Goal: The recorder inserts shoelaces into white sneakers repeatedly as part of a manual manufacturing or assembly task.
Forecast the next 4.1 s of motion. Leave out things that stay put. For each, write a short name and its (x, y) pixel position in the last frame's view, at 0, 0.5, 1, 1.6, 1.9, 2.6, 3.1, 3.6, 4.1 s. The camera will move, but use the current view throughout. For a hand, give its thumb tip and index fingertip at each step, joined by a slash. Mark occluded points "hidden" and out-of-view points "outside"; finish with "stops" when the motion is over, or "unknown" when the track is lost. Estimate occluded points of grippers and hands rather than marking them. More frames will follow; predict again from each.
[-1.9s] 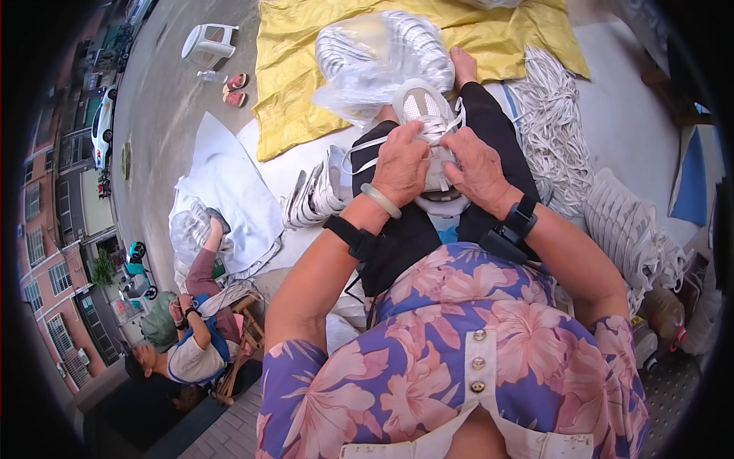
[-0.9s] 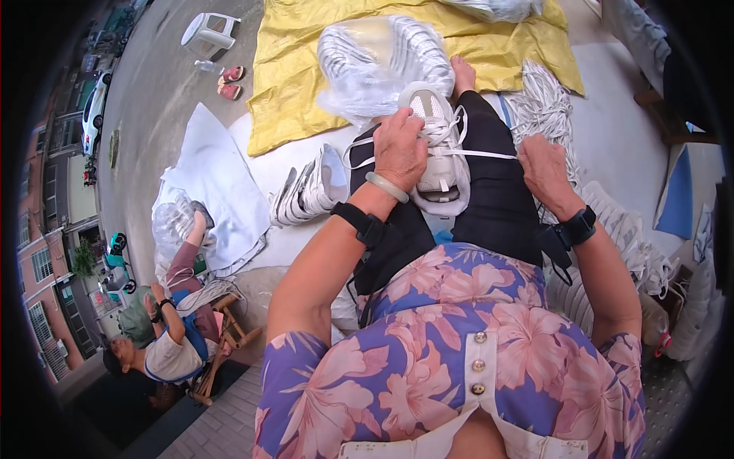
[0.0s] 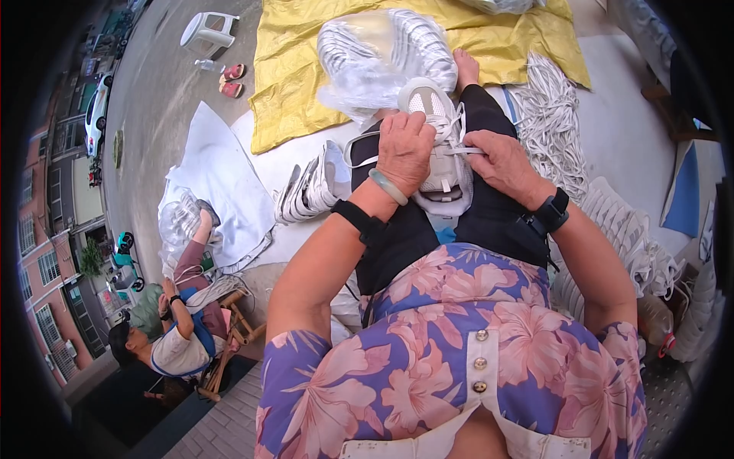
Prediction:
left hand: (427, 140)/(429, 135) (362, 116)/(363, 110) (415, 149)/(415, 136) (434, 147)/(434, 143) (421, 140)/(421, 137) (436, 150)/(434, 148) (439, 153)/(440, 148) (253, 259)/(251, 257) (406, 160)/(399, 148)
right hand: (472, 155)/(468, 144) (484, 145)/(483, 147) (631, 194)/(629, 196) (448, 177)/(455, 138) (472, 152)/(479, 150) (453, 164)/(455, 156) (455, 165)/(453, 147) (458, 170)/(460, 149) (469, 140)/(470, 132)

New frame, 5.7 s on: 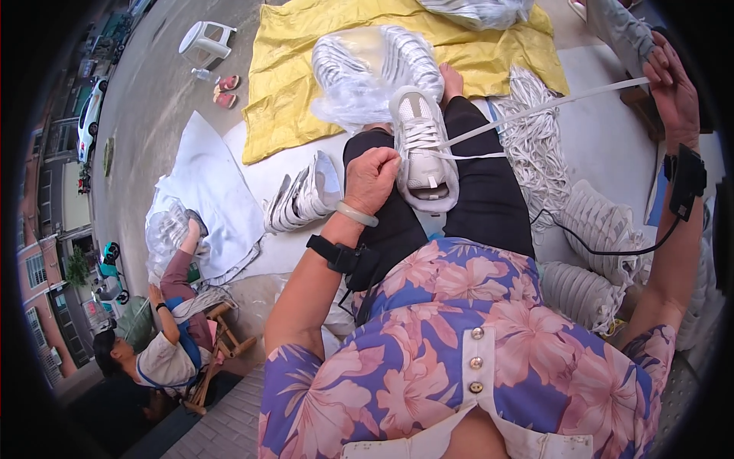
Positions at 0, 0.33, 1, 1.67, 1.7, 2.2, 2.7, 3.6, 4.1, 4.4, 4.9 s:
left hand: (398, 160)/(398, 159) (410, 168)/(408, 161) (411, 168)/(412, 157) (409, 163)/(417, 153) (409, 163)/(417, 152) (414, 159)/(417, 151) (418, 161)/(419, 152) (421, 159)/(418, 151) (423, 158)/(420, 148) (382, 161)/(376, 154) (367, 171)/(362, 166)

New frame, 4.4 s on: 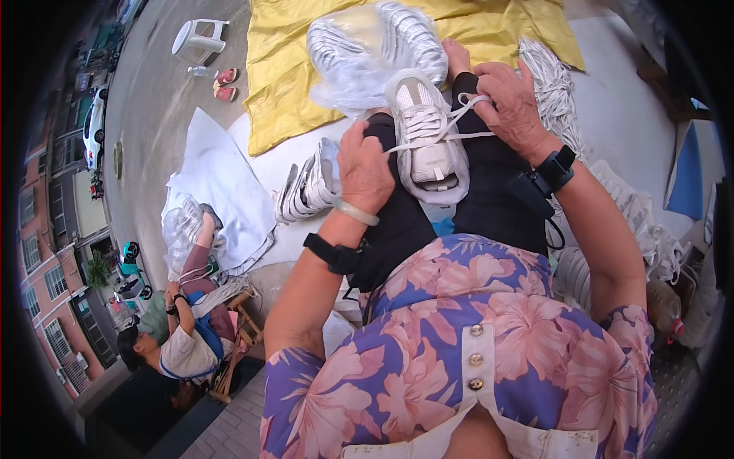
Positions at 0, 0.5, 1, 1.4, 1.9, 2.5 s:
left hand: (382, 154)/(375, 147) (367, 166)/(361, 161) (296, 177)/(299, 175) (266, 214)/(264, 214) (225, 236)/(226, 239) (399, 154)/(402, 166)
right hand: (482, 102)/(483, 94) (482, 86)/(481, 92) (455, 129)/(454, 117) (509, 149)/(507, 145) (642, 139)/(642, 132) (473, 162)/(470, 168)

